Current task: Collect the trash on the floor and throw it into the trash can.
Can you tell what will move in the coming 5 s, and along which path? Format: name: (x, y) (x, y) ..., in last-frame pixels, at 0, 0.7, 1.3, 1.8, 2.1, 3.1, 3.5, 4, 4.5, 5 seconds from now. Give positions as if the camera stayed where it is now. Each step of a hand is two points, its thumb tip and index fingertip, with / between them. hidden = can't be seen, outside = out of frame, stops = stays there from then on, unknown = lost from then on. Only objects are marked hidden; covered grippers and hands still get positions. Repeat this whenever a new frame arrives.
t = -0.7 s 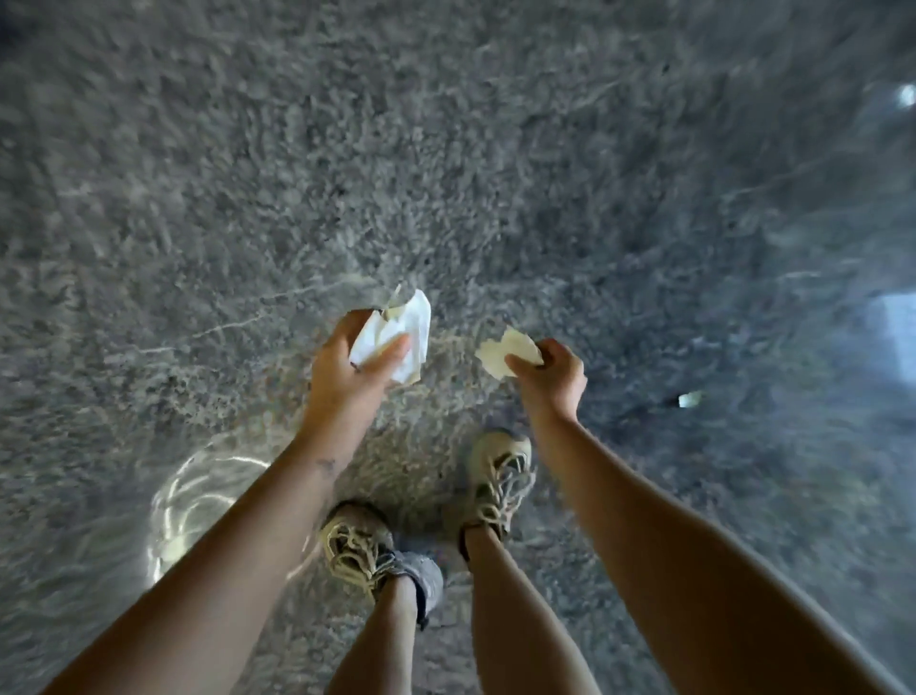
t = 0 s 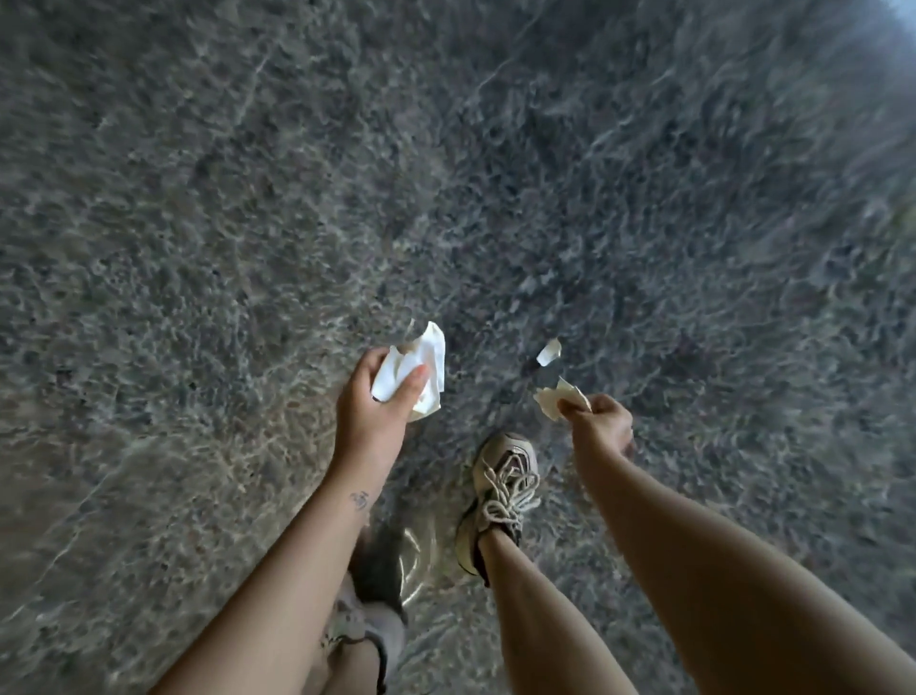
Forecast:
bunch of torn white paper cup pieces: (414, 371) (453, 323) (82, 107) outside outside outside outside hidden hidden hidden
jagged cream paper scraps: (560, 400) (544, 347) (263, 117) outside outside outside outside hidden hidden hidden
left hand: (424, 365)/(408, 352) (460, 323)/(454, 314) (89, 89)/(86, 103) outside outside outside outside unknown
right hand: (560, 401)/(572, 402) (555, 355)/(559, 351) (268, 122)/(281, 108) outside outside outside outside unknown

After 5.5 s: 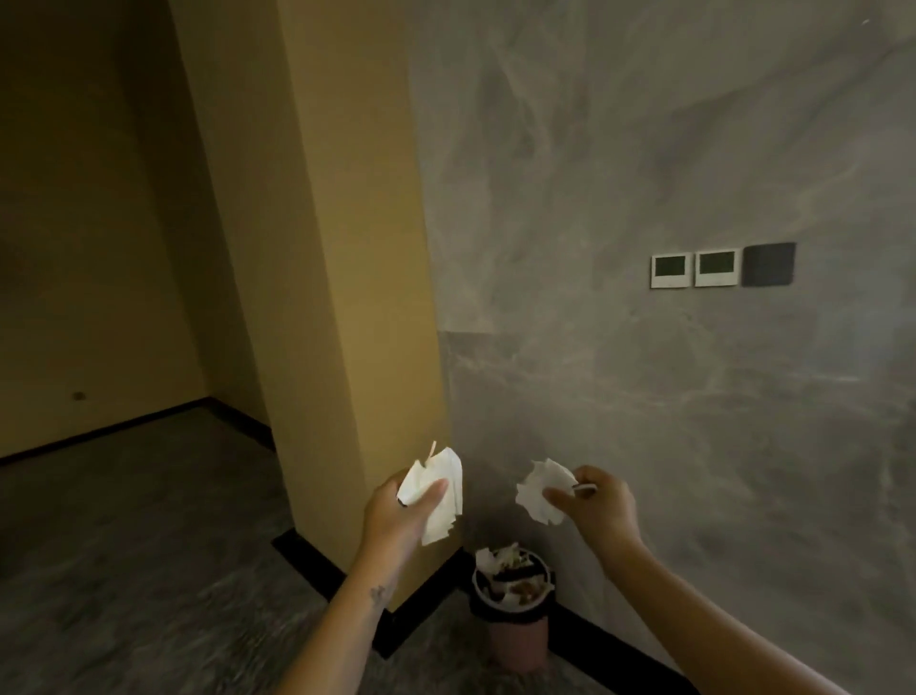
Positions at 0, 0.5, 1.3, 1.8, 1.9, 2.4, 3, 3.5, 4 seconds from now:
bunch of torn white paper cup pieces: (435, 490) (462, 388) (496, 421) (501, 522) (499, 537) (499, 549) (511, 565) (507, 564) (507, 573)
jagged cream paper scraps: (545, 490) (514, 387) (518, 432) (528, 548) (527, 570) (528, 585) stops
left hand: (443, 480)/(434, 474) (467, 380)/(459, 377) (497, 422)/(495, 417) (505, 521)/(503, 519) (502, 537)/(500, 534) (503, 548)/(501, 546) (512, 564)/(507, 554) (506, 565)/(508, 556) (506, 575)/(507, 561)
right hand: (545, 490)/(560, 492) (512, 389)/(519, 388) (517, 432)/(520, 432) (528, 548)/(533, 551) (527, 569)/(533, 574) (522, 584)/(541, 587) (521, 577)/(537, 580) (503, 569)/(512, 560) (501, 581)/(513, 570)

